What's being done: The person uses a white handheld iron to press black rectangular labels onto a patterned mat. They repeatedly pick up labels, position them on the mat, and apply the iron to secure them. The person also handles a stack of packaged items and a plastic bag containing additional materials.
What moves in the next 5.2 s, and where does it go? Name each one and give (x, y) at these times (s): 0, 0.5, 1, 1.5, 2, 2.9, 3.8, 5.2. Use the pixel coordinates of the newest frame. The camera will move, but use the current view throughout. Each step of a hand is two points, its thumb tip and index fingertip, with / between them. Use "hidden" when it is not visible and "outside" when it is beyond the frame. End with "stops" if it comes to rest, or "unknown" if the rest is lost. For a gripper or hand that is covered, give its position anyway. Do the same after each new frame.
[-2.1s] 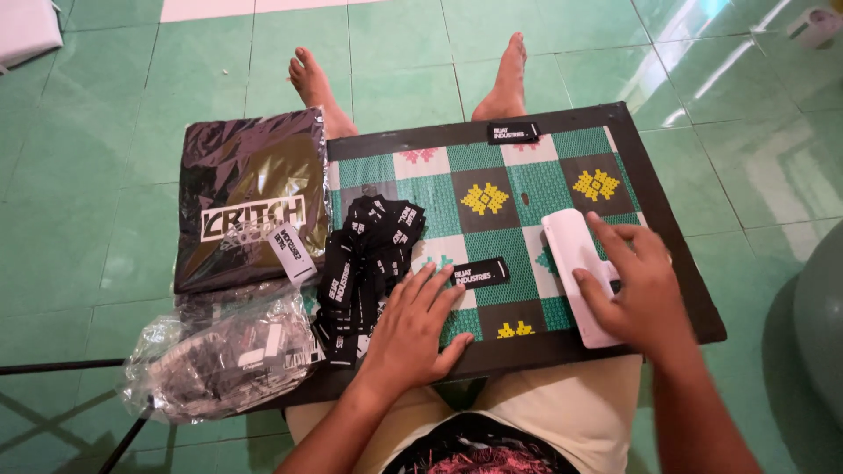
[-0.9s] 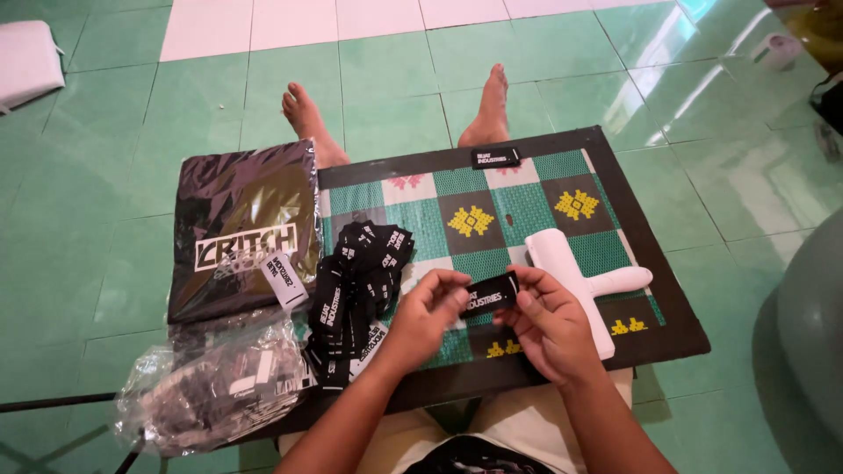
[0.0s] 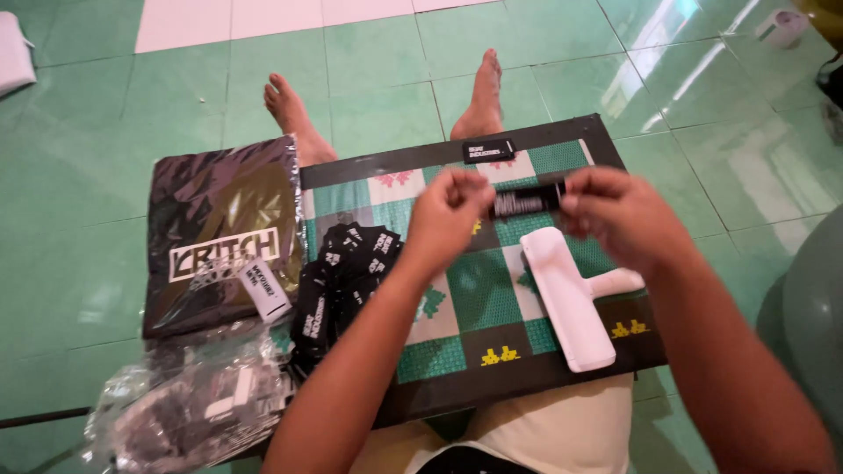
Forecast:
black label with white text: (527, 200) (497, 151) (491, 163) stops
left hand: (490, 191)/(484, 182) (479, 140)/(472, 139) (471, 152)/(463, 146) (472, 184)/(469, 151) (470, 185)/(468, 156) (478, 309)/(474, 286) (337, 329)/(328, 309) (388, 354)/(400, 354)
right hand: (567, 205)/(566, 194) (525, 152)/(529, 146) (520, 160)/(522, 159) (516, 173)/(517, 157) (514, 173)/(515, 158) (487, 234)/(490, 217) (402, 353)/(402, 343) (425, 337)/(420, 300)

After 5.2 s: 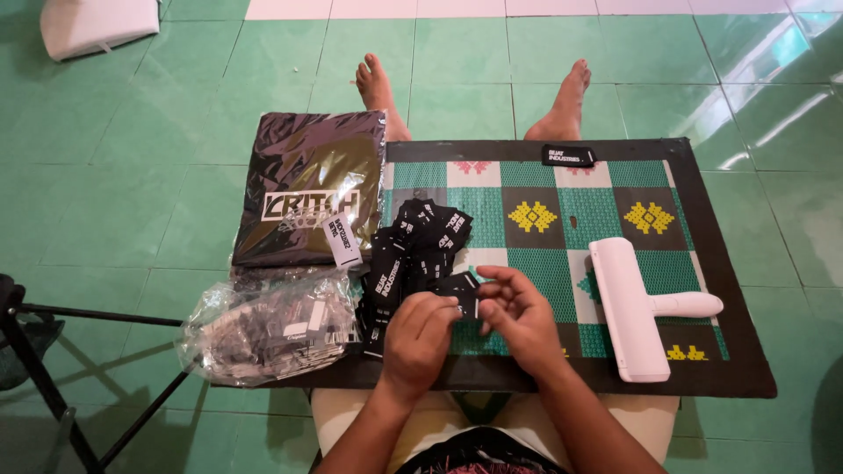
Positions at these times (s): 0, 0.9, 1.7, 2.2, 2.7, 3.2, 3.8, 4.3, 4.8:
white lint roller with handle: (636, 307) (636, 307) (636, 307) (632, 309) (608, 296) (567, 281) (549, 276) stops
black label with white text: (456, 283) (526, 290) (530, 292) (533, 290) (535, 305) (515, 273) stops
black label with white text: (462, 305) (443, 328) hidden hidden hidden hidden hidden hidden hidden
left hand: (448, 312)/(457, 315) (426, 355)/(430, 355) (507, 351)/(504, 304) (511, 355)/(507, 311) (507, 354)/(508, 309) (512, 344)/(511, 287) (510, 340)/(506, 285) stops
right hand: (481, 306)/(479, 272) (539, 285)/(536, 277) (693, 324)/(672, 279) (660, 324)/(640, 282) (637, 316)/(619, 270) (587, 288)/(565, 262) (573, 283)/(547, 259) (533, 288)/(543, 241) (523, 283)/(542, 220)

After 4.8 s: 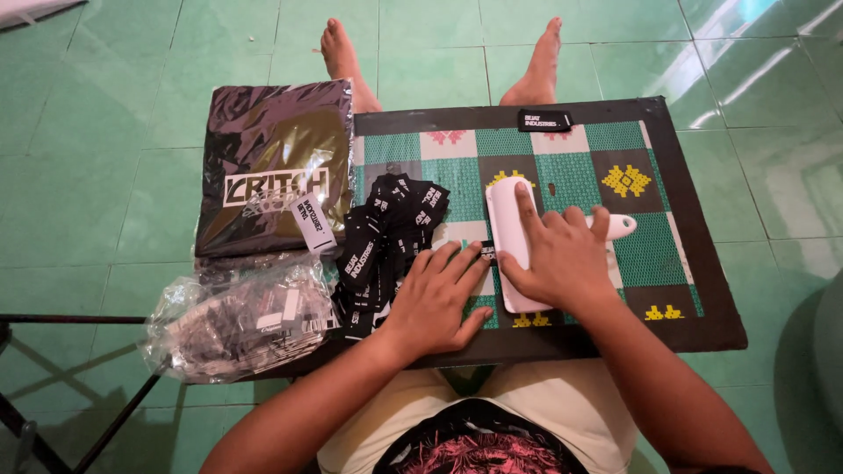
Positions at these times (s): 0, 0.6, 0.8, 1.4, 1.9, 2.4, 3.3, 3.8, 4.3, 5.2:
white lint roller with handle: (526, 242) (523, 248) (522, 248) (570, 241) (529, 256) (561, 249) (524, 257) (596, 248) (546, 248) (585, 244)
left hand: (492, 311)/(487, 258) (496, 321)/(487, 259) (497, 320)/(487, 258) (495, 322)/(487, 260) (498, 323)/(488, 261) (493, 322)/(484, 261) (494, 320)/(486, 261) (494, 328)/(483, 262) (486, 337)/(488, 266) (487, 338)/(488, 266)
right hand: (504, 254)/(521, 188) (498, 260)/(511, 196) (494, 252)/(506, 196) (540, 249)/(549, 191) (503, 263)/(512, 206) (534, 257)/(540, 204) (492, 267)/(500, 210) (561, 249)/(577, 197) (513, 257)/(527, 198) (548, 250)/(569, 191)

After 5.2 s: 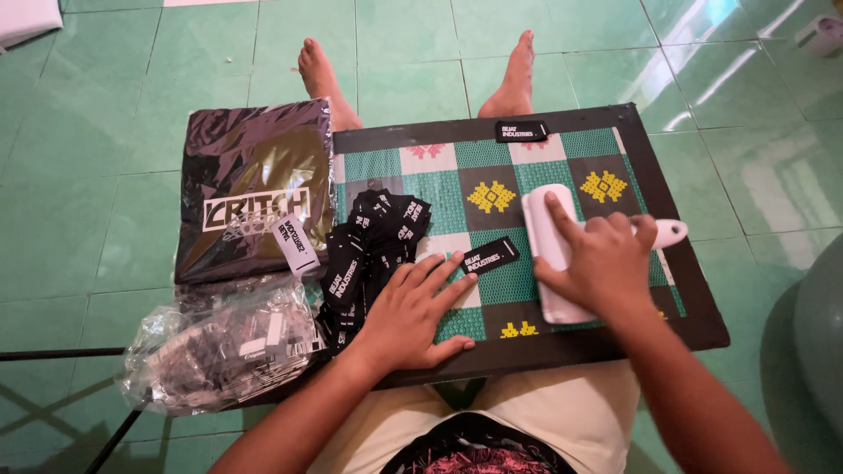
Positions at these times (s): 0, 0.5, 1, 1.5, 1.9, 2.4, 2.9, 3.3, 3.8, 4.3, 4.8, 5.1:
white lint roller with handle: (566, 252) (523, 260) (569, 253) (520, 262) (576, 252) (566, 265) (526, 270) (529, 267) (552, 260) (587, 249) (528, 274) (534, 267)
right hand: (532, 259)/(548, 200) (489, 269)/(498, 213) (536, 261)/(546, 204) (488, 267)/(494, 213) (543, 259)/(554, 203) (539, 278)/(543, 213) (504, 283)/(492, 223) (509, 281)/(493, 223) (534, 273)/(517, 216) (558, 255)/(559, 200) (497, 280)/(501, 221) (508, 278)/(501, 219)

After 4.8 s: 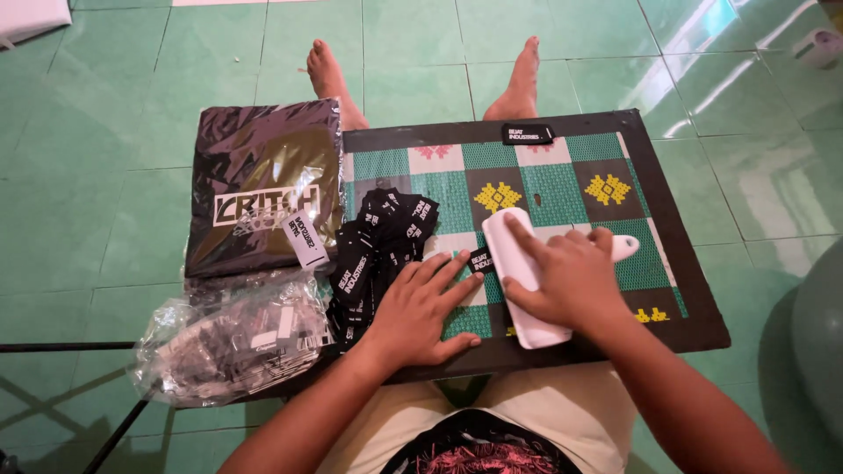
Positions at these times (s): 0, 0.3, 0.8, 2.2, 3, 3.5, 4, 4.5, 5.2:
white lint roller with handle: (532, 274) (538, 267) (570, 259) (572, 258) (532, 272) (583, 257) (528, 271) (563, 259) (592, 280)
right hand: (502, 278)/(507, 222) (513, 278)/(507, 219) (547, 270)/(537, 214) (546, 270)/(536, 213) (511, 285)/(498, 227) (558, 263)/(554, 205) (505, 283)/(491, 224) (540, 272)/(528, 213) (572, 279)/(584, 214)

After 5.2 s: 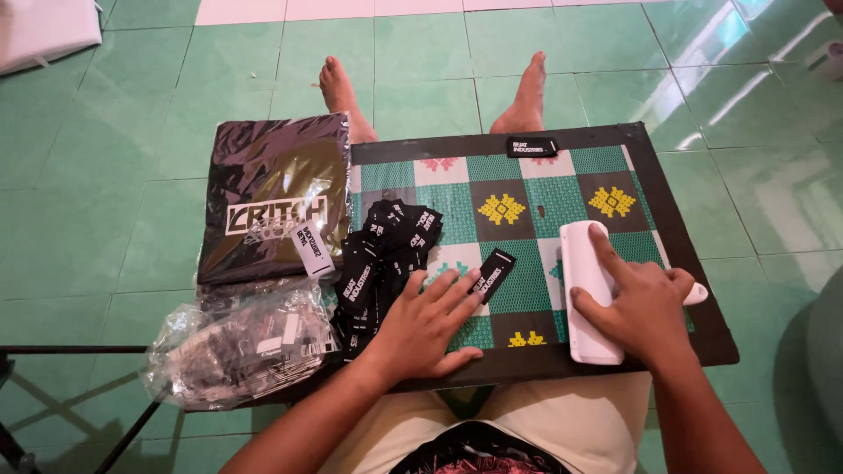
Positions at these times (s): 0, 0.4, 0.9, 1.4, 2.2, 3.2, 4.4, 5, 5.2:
white lint roller with handle: (598, 292) (604, 298) (590, 298) (578, 291) (512, 283) (564, 265) (551, 270) (599, 261) (606, 267)
black label with white text: (490, 275) (473, 282) (486, 289) (497, 267) (490, 268) stops
right hand: (578, 292)/(590, 227) (583, 298)/(597, 233) (570, 300)/(579, 231) (553, 293)/(562, 233) (492, 297)/(472, 236) (543, 281)/(523, 220) (533, 284)/(510, 231) (591, 263)/(577, 195) (607, 263)/(567, 203)

